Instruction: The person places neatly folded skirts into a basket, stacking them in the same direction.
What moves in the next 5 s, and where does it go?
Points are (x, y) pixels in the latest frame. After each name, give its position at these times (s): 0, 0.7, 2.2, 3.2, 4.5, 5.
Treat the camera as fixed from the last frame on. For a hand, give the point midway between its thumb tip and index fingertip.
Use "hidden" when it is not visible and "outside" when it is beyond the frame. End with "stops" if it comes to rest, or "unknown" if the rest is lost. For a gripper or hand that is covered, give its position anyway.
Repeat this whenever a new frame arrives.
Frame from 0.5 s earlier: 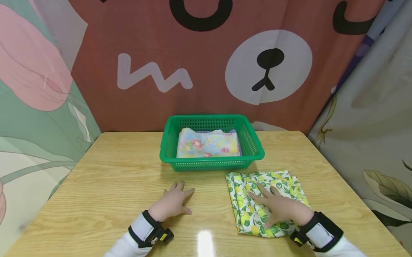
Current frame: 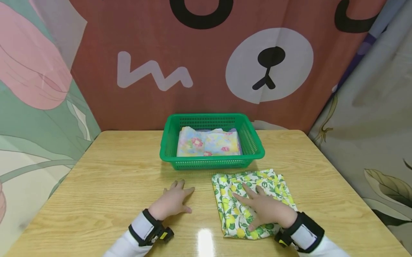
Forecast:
folded lemon-print skirt: (254, 203) (233, 202) (227, 200) (227, 199) (226, 199) (227, 195)
right hand: (241, 213) (219, 214) (259, 180) (247, 188) (245, 188) unknown

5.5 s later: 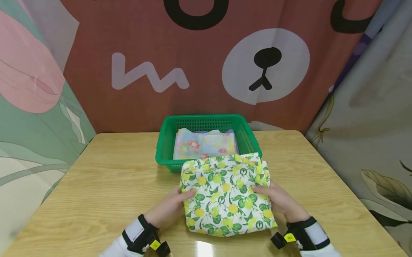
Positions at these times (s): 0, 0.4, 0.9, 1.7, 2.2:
folded lemon-print skirt: (227, 194) (217, 146) (214, 134) (210, 136) (206, 138)
left hand: (202, 186) (190, 149) (188, 133) (188, 134) (184, 140)
right hand: (249, 179) (243, 142) (239, 128) (232, 136) (230, 140)

